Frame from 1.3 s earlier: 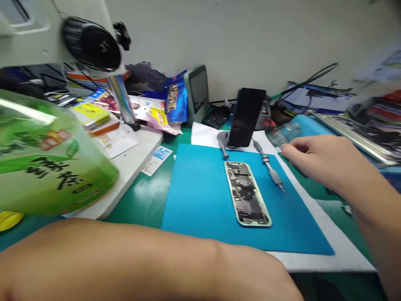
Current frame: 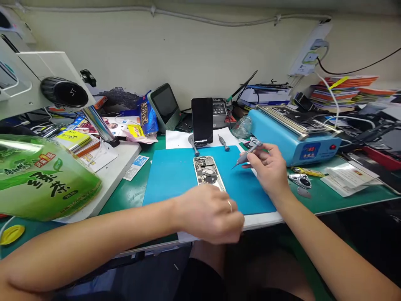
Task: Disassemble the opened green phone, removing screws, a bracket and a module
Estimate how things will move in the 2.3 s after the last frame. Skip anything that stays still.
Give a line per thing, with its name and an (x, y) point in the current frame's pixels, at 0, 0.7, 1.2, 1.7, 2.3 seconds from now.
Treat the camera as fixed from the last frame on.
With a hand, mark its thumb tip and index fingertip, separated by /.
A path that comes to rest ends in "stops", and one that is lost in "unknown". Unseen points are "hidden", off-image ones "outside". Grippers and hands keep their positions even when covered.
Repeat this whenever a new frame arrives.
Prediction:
left hand: (244, 227)/(227, 220) (209, 181)/(203, 176) (209, 162)/(206, 155) (207, 160)/(204, 153) (202, 163)/(198, 156)

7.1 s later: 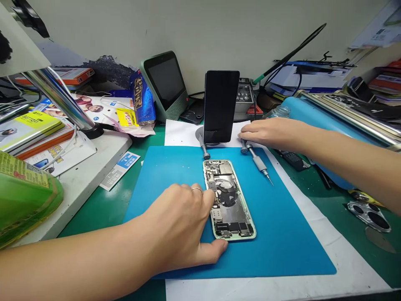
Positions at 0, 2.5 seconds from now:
gray precision screwdriver: (244, 144) (269, 229)
right hand: (246, 146)/(243, 136) (246, 217)/(236, 209)

